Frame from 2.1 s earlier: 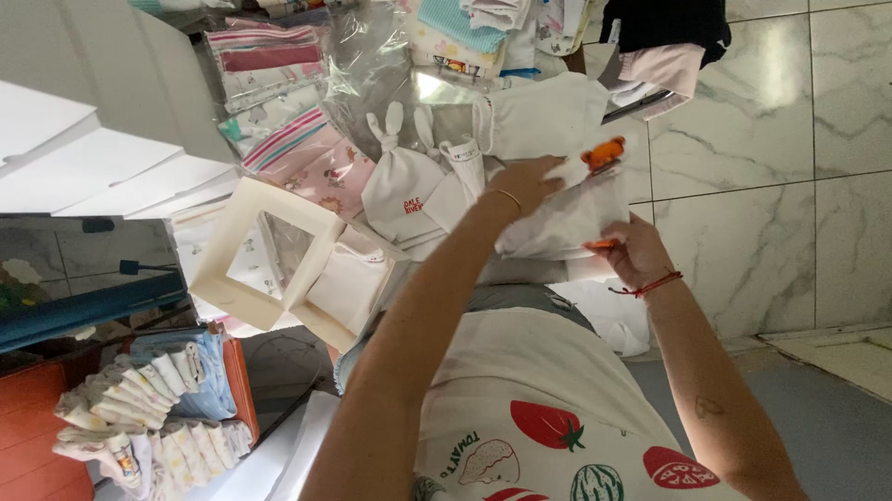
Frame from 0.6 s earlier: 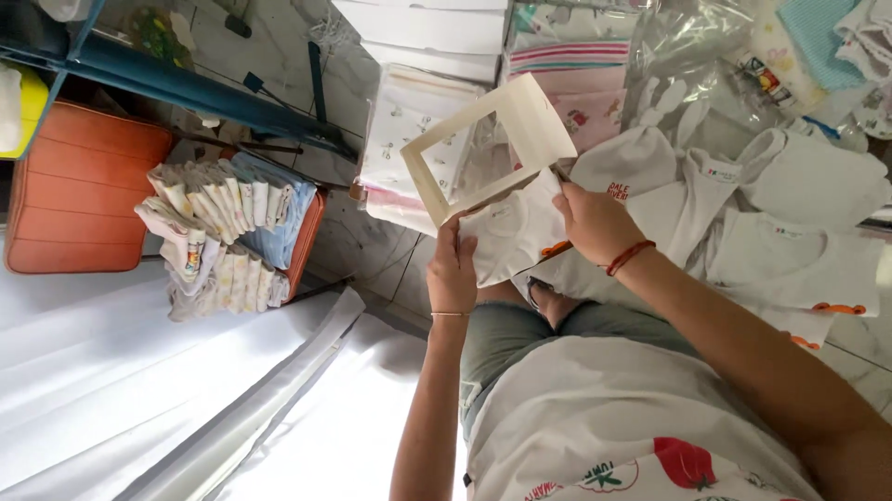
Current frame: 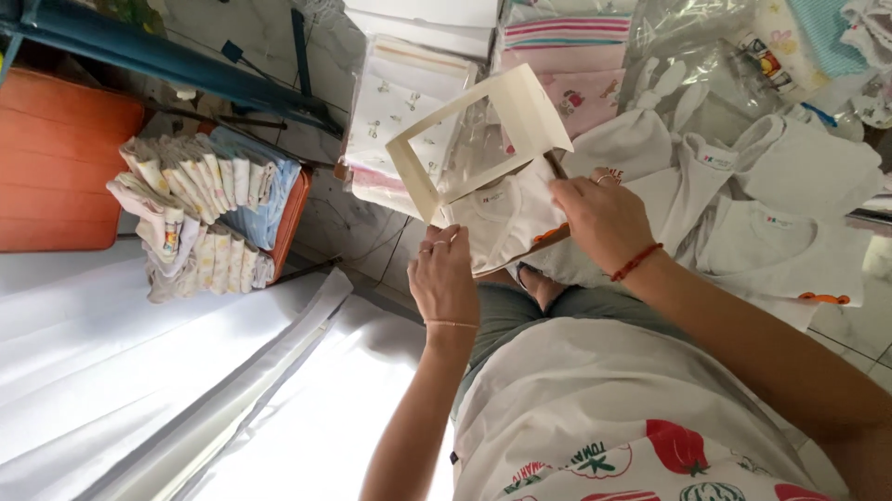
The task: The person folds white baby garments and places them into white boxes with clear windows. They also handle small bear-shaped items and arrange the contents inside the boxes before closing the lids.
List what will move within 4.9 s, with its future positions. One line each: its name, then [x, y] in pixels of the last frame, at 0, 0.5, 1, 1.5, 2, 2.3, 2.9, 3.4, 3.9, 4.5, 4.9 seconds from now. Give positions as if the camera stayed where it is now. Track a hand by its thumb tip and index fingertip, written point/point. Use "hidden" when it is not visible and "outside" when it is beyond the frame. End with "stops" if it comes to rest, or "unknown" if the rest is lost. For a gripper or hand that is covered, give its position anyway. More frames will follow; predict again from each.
white knotted baby hat with red lettering: [622, 150] [622, 150] [622, 150] [625, 153] [626, 249] [573, 265] [555, 304] [551, 348] [550, 342] [527, 243] [512, 224]
left hand: [463, 258]/[463, 232] [441, 235]/[447, 210] [456, 241]/[455, 216] [521, 268]/[526, 242] [591, 274]/[535, 187] [548, 294]/[536, 259] [537, 330]/[536, 339] [519, 335]/[505, 318] [520, 376]/[518, 327] [508, 274]/[484, 234] [477, 228]/[471, 228]
right hand: [567, 201]/[562, 197] [566, 198]/[568, 202] [564, 200]/[550, 178] [653, 136]/[672, 130] [665, 220]/[669, 191] [603, 305]/[578, 209] [585, 326]/[567, 277] [570, 324]/[559, 308] [597, 381]/[552, 317] [536, 232]/[542, 225] [522, 201]/[522, 181]

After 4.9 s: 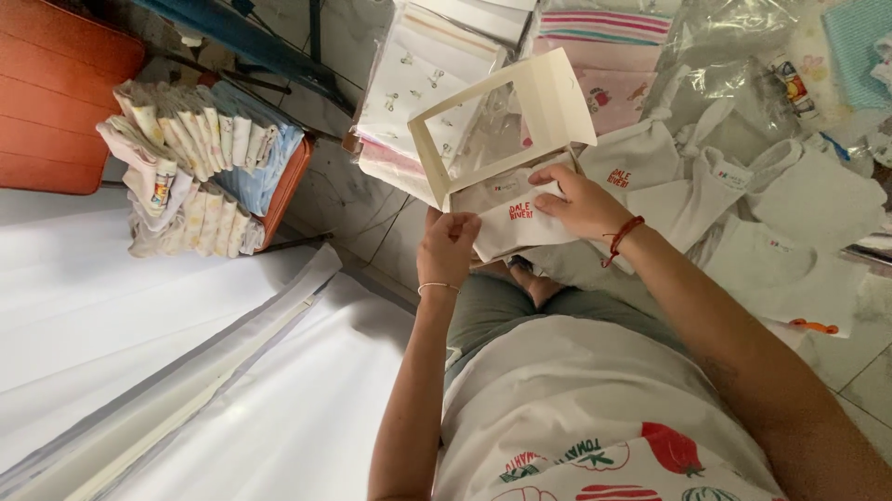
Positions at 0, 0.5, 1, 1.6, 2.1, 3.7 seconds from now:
shallow white window box: [507, 159] [507, 159] [507, 159] [506, 166] [527, 226] hidden
left hand: [483, 220]/[476, 219] [470, 228]/[461, 212] [528, 244]/[512, 201] [458, 184]/[396, 154] [463, 255]/[474, 250] unknown
right hand: [532, 198]/[534, 178] [531, 199]/[535, 182] [558, 209]/[552, 206] [574, 145]/[595, 77] [595, 210]/[580, 213] unknown

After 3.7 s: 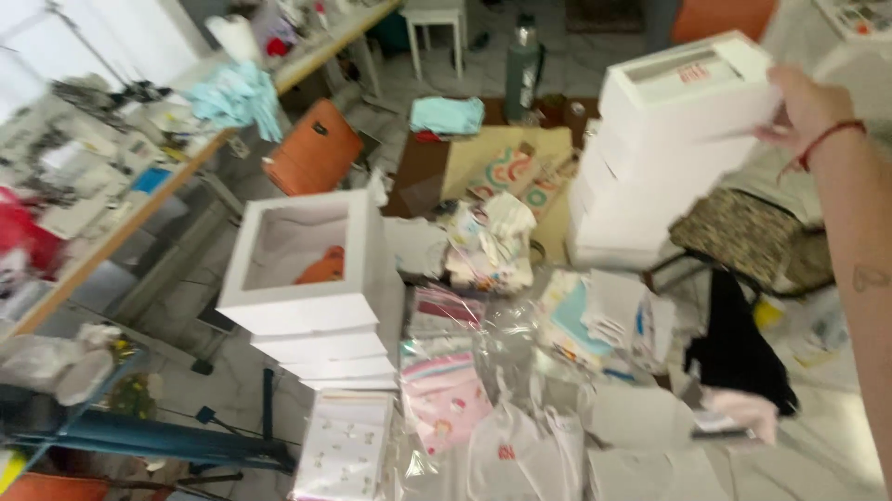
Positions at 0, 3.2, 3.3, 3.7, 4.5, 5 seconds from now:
right hand: [769, 73]/[773, 85] outside/[525, 499] outside/[525, 498] outside/[522, 493] outside/[525, 496] outside/[516, 481]

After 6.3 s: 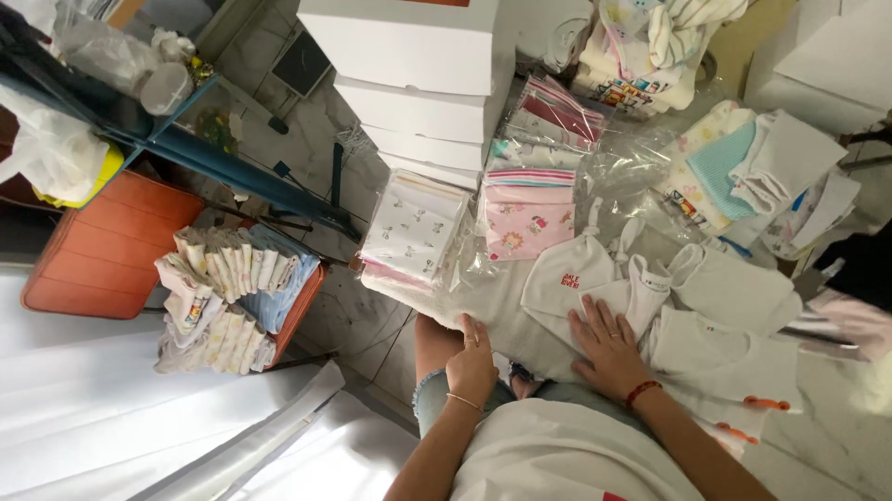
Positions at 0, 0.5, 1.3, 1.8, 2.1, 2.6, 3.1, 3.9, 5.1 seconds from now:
deep white box with scalloped window: [404, 39] [404, 39] outside [519, 302] [510, 313] [508, 312] [523, 326] [510, 306] [499, 309]
left hand: [490, 372]/[478, 327] [482, 348]/[475, 320] [348, 67]/[326, 48] [431, 335]/[436, 298] [446, 337]/[449, 308] [456, 343]/[454, 322] [448, 375]/[443, 322] [468, 268]/[457, 245] [473, 272]/[414, 209]
right hand: [576, 367]/[570, 317] [577, 367]/[571, 312] [509, 51]/[509, 57] [548, 383]/[562, 331] [542, 370]/[551, 332] [568, 354]/[560, 348] [613, 349]/[574, 358] [591, 334]/[595, 306] [776, 398]/[816, 403]

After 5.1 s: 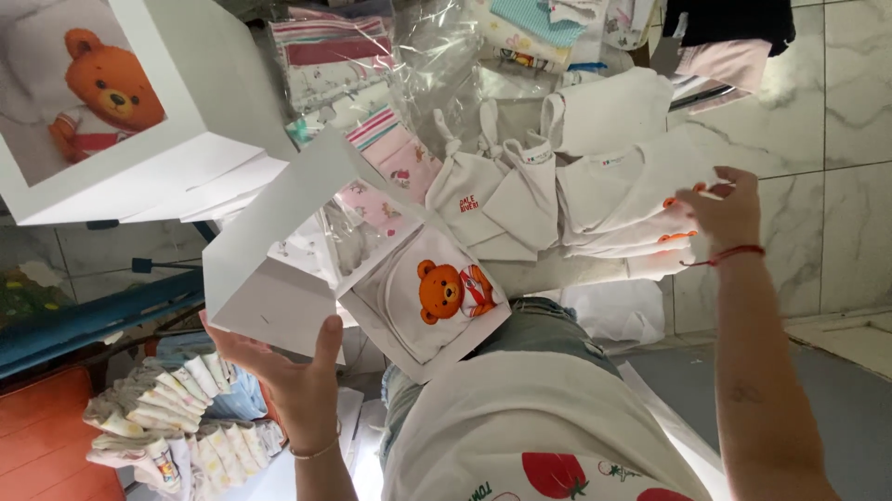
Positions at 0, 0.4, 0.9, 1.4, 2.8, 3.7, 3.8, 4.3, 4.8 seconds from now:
folded white baby pants: [608, 114] [608, 114] [610, 108] [608, 105] [607, 112] [558, 281] [483, 336] [431, 287] [418, 301]
left hand: [331, 315]/[210, 308] [338, 343]/[204, 382] [638, 166]/[604, 148] [602, 138]/[599, 130] [606, 165]/[602, 152] [500, 374]/[494, 303] [450, 348]/[448, 348] [391, 292]/[378, 284] [405, 320]/[374, 300]
right hand: [686, 189]/[719, 169] [584, 110]/[573, 80] [618, 138]/[617, 117] [624, 119]/[636, 119] [644, 103]/[667, 79] [656, 314]/[641, 282] [573, 352]/[558, 305] [620, 272]/[609, 259] [693, 173]/[712, 166]

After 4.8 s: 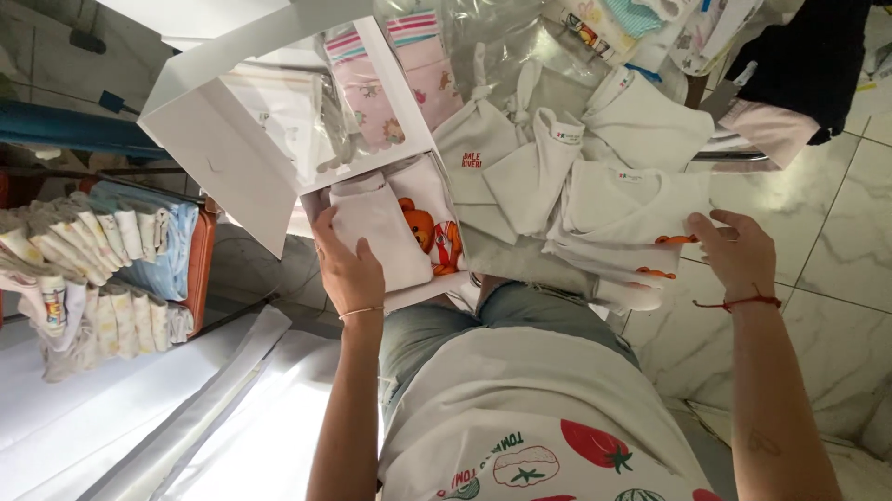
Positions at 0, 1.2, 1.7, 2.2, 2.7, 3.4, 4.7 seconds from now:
white baby shirt with blue-dressed bear: [634, 205] [687, 210] [505, 295] [455, 267] [309, 312] [216, 393] [523, 286]
white baby shirt with bear print: [616, 259] [616, 259] [616, 259] [616, 259] [616, 259] [607, 230] [522, 236]
left hand: [358, 246]/[334, 210] [548, 338]/[505, 223] [456, 310]/[459, 290] [452, 290]/[435, 249] [255, 325]/[289, 254] [192, 342]/[182, 325] [477, 216]/[524, 228]
right hand: [693, 215]/[711, 218] [715, 267]/[759, 239] [535, 316]/[521, 268] [495, 288]/[479, 249] [647, 271]/[635, 277] [634, 230]/[654, 231] [625, 280]/[624, 276]

